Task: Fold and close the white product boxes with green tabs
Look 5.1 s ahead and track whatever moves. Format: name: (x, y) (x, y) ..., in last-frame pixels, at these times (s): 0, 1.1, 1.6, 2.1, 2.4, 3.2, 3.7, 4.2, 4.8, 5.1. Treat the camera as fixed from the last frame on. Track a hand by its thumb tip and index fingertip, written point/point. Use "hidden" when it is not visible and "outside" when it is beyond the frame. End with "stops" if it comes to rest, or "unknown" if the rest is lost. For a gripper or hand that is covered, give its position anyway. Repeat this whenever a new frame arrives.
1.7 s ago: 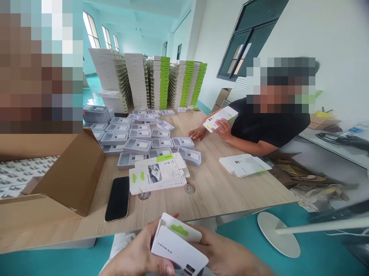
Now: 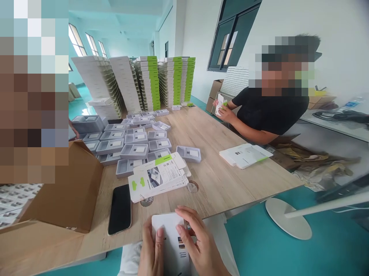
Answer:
white product box with green tab: (171, 244) (170, 249) (173, 250) (176, 246) (177, 237) (170, 239) (172, 230) (174, 232) (209, 184) (213, 160)
right hand: (180, 222)/(172, 212) (182, 222)/(177, 226) (186, 225)/(184, 225) (191, 222)/(186, 224) (191, 225)/(178, 219) (176, 228)/(168, 231) (188, 220)/(178, 217) (181, 218)/(170, 216) (219, 183)/(212, 188) (222, 162)/(220, 165)

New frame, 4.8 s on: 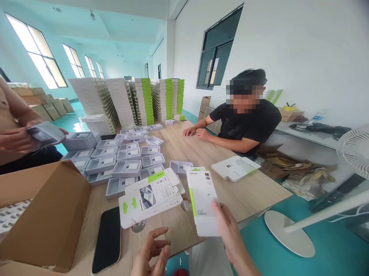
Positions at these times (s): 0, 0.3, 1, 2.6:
white product box with green tab: (203, 201) (206, 174) stops
white product box with green tab: (148, 199) (148, 199) (150, 207) (158, 215)
right hand: (212, 199)/(206, 205) (214, 177)/(213, 180) (219, 190)/(215, 187) (192, 196)/(188, 198)

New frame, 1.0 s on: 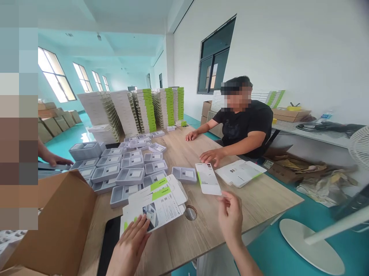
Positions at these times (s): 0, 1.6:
white product box with green tab: (152, 214) (160, 221)
left hand: (145, 231)/(149, 218) (153, 244)/(158, 236)
right hand: (222, 195)/(218, 192) (195, 202)/(192, 204)

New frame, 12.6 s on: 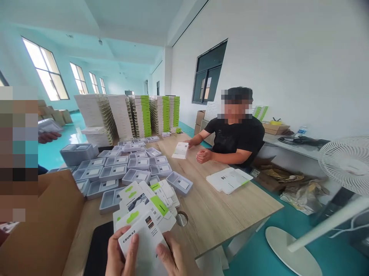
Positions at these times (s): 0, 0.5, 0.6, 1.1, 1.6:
white product box with green tab: (144, 245) (144, 249) (145, 249) (150, 240) (146, 243)
right hand: (158, 242)/(152, 245) (158, 249)/(148, 244) (160, 245)/(151, 245) (167, 240)/(158, 234) (174, 229)/(166, 233)

